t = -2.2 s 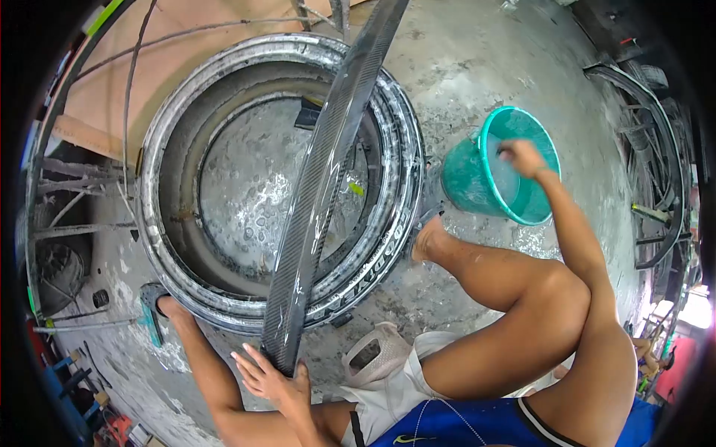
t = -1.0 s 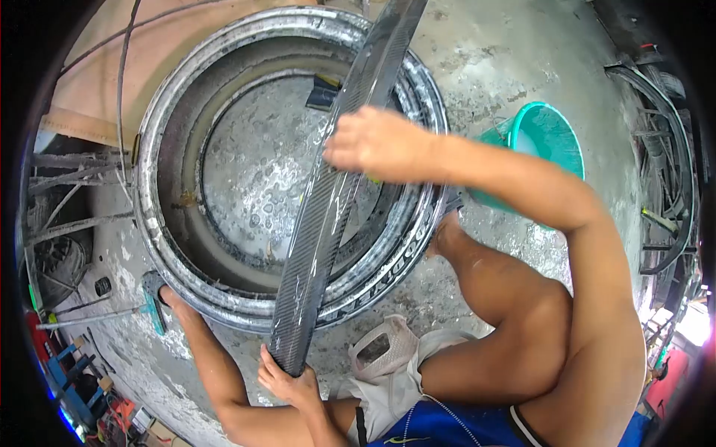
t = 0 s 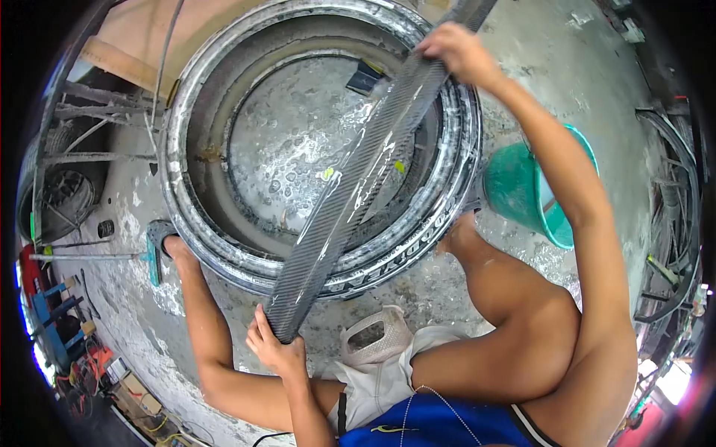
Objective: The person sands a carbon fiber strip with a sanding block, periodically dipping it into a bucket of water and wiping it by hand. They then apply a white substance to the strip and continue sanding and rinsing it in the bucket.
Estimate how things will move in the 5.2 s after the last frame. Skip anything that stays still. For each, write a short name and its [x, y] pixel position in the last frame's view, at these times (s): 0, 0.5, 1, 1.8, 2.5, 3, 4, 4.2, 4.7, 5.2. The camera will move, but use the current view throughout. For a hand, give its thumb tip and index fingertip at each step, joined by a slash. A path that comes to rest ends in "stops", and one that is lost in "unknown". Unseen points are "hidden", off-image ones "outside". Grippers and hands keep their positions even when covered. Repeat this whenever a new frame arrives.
long carbon fiber strip: [369, 160] [350, 199] [357, 183] [344, 191] [347, 154] [324, 158] [327, 161] [317, 181] [324, 168] [327, 171]
left hand: [285, 334]/[258, 304] [284, 334]/[256, 302] [283, 336]/[256, 301] [271, 346]/[261, 304] [267, 346]/[265, 307] [257, 344]/[266, 318] [253, 342]/[265, 316] stops
right hand: [425, 61]/[414, 58] [427, 42]/[423, 42] [441, 53]/[435, 46] [414, 88]/[406, 84] [403, 101]/[391, 88] [378, 95]/[363, 86] [414, 45]/[397, 37] [348, 147]/[320, 151] [367, 125]/[346, 127] [385, 87]/[368, 82]

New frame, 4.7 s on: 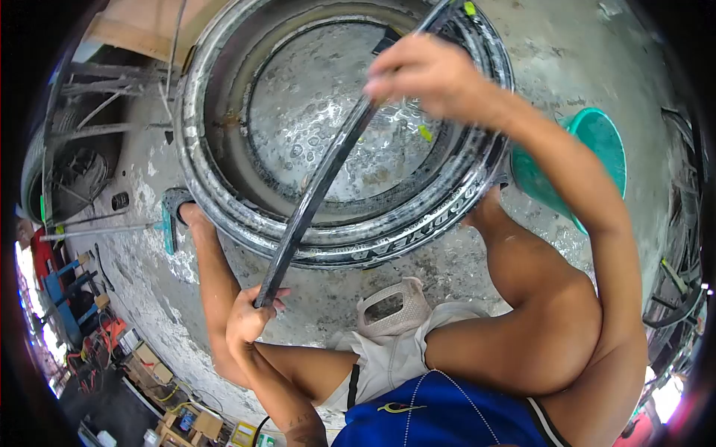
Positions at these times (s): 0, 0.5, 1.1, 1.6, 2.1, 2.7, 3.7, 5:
long carbon fiber strip: [350, 132] [353, 135] [362, 143] [344, 159] [357, 148] [383, 94] [369, 98] [401, 99]
left hand: [268, 307]/[284, 286] [270, 307]/[285, 289] [272, 318]/[284, 285] [274, 308]/[285, 289] [279, 306]/[285, 288] [276, 305]/[284, 287] [279, 307]/[286, 286] [298, 305]/[279, 269]
right hand: [401, 86]/[379, 86] [421, 49]/[403, 42] [427, 46]/[415, 42] [388, 104]/[368, 101] [372, 117]/[354, 126] [464, 17]/[448, 5] [441, 44]/[427, 35] [442, 91]/[438, 89]

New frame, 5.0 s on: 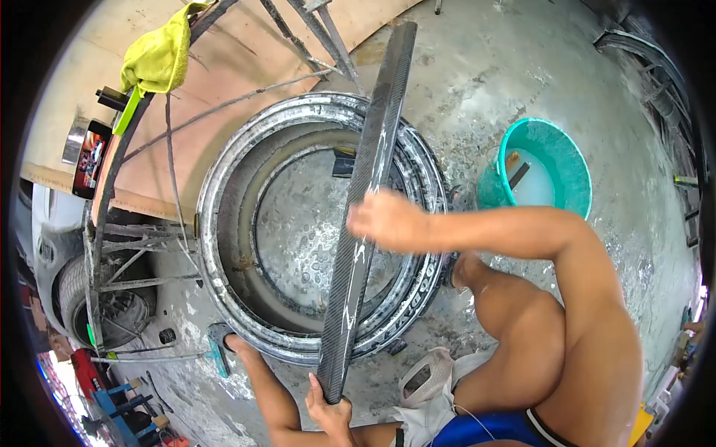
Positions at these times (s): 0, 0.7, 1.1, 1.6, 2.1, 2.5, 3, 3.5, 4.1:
long carbon fiber strip: [361, 212] [358, 266] [346, 270] [329, 279] [320, 295] [324, 291] [325, 292] [330, 288] [333, 278]
red and black sanding block: [518, 175] [522, 174] [466, 190] [335, 230] [317, 268] [315, 273] [306, 310] [310, 288] [302, 284]
left hand: [335, 395]/[312, 371] [326, 401]/[299, 399] [295, 388]/[308, 371] [289, 371]/[315, 363] [293, 367]/[321, 370] [293, 368]/[317, 363] stops
right hand: [371, 207]/[367, 208] [520, 154]/[515, 158] [504, 198]/[495, 199] [364, 179]/[359, 164] [344, 213]/[341, 210] [345, 220]/[343, 215] [340, 257]/[332, 254] [346, 233]/[341, 229] [339, 248]/[337, 245]

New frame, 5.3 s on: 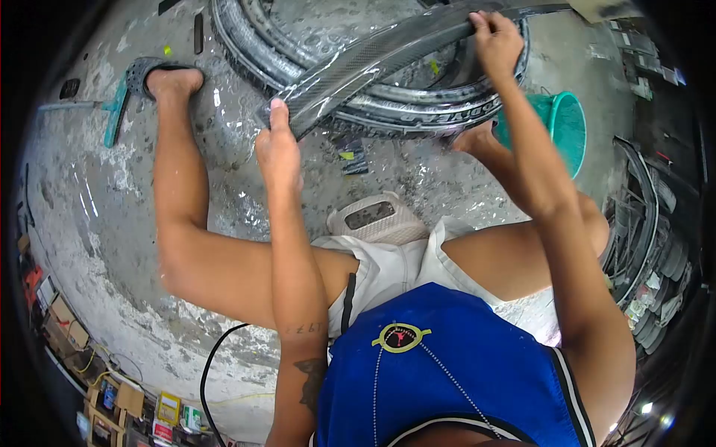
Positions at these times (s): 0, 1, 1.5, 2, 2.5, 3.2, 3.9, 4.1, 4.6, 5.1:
long carbon fiber strip: [392, 47] [417, 38] [405, 44] [390, 45] [383, 54] [393, 46] [404, 45] [401, 43] [385, 40] hidden
red and black sanding block: [479, 20] [476, 7] [403, 37] hidden hidden hidden hidden hidden [431, 14] hidden
left hand: [274, 96]/[297, 113] [274, 100]/[292, 108] [275, 100]/[294, 110] [273, 100]/[298, 120] [278, 93]/[303, 112] [275, 97]/[292, 107] [281, 131]/[303, 89] [278, 130]/[298, 88] [285, 111]/[288, 92] [284, 119]/[290, 95]
right hand: [469, 19]/[466, 14] [473, 1]/[479, 4] [424, 32]/[415, 25] [347, 84]/[341, 75] [343, 103]/[335, 93] [442, 57]/[436, 44] [462, 121]/[457, 112] [541, 120]/[540, 121] [436, 16]/[435, 6] [378, 45]/[366, 37]

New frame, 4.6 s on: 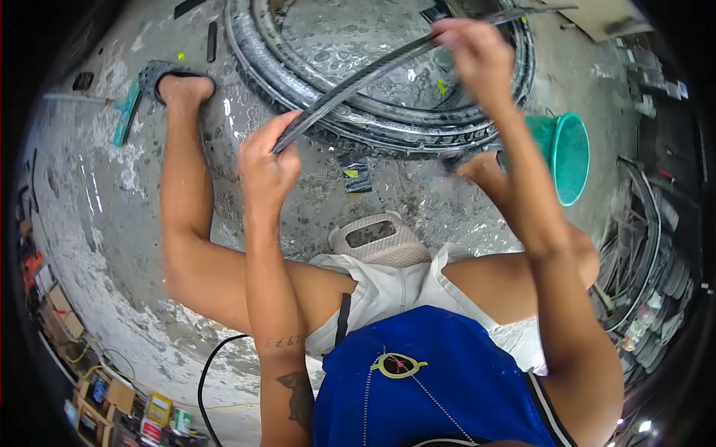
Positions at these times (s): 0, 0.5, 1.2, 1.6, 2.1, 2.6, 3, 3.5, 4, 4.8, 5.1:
long carbon fiber strip: [392, 60] hidden hidden hidden hidden [390, 63] [396, 60] [402, 66] [412, 70] [431, 66] [411, 75]
red and black sanding block: [437, 35] hidden hidden hidden hidden [442, 43] [420, 57] [432, 51] [448, 47] [580, 152] [584, 138]
left hand: [291, 127]/[295, 108] [290, 135]/[297, 112] [291, 132]/[296, 113] [288, 135]/[296, 112] [293, 131]/[297, 112] [291, 138]/[299, 114] [290, 141]/[299, 113] [292, 146]/[300, 115] [306, 159]/[303, 120] [298, 169]/[318, 130] [262, 163]/[249, 136]
right hand: [442, 37]/[441, 27] [384, 66]/[372, 58] [378, 91]/[369, 75] [368, 99]/[358, 86] [407, 77]/[399, 66] [431, 60]/[428, 54] [427, 63]/[420, 55] [425, 55]/[416, 49] [439, 41]/[431, 36] [569, 129]/[565, 130] [478, 124]/[449, 112]

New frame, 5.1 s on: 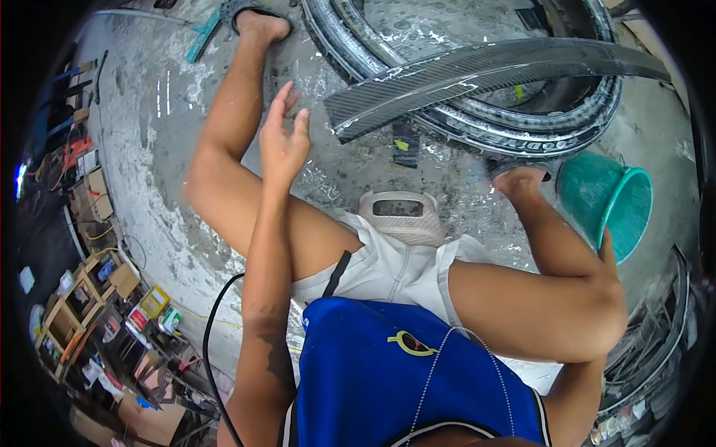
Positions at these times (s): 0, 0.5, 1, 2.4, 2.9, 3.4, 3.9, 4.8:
long carbon fiber strip: [487, 67] [487, 70] [510, 68] [501, 70] [493, 73] [494, 73] [490, 75] [486, 76]
red and black sanding block: [647, 203] [662, 176] [383, 96] [374, 102] [428, 79] [455, 65] [466, 65] [459, 61]
left hand: [303, 107]/[297, 80] [307, 90]/[335, 96] [355, 129]/[362, 108] [353, 128]/[362, 103] [352, 131]/[362, 105] [353, 129]/[361, 109] [354, 130]/[363, 111] [352, 129]/[358, 113]
right hand: [542, 140]/[516, 117] [657, 159]/[655, 150] [408, 84]/[396, 85] [404, 99]/[380, 96] [446, 79]/[431, 70] [459, 67]/[450, 62] [466, 73]/[450, 71] [455, 65]/[447, 56]

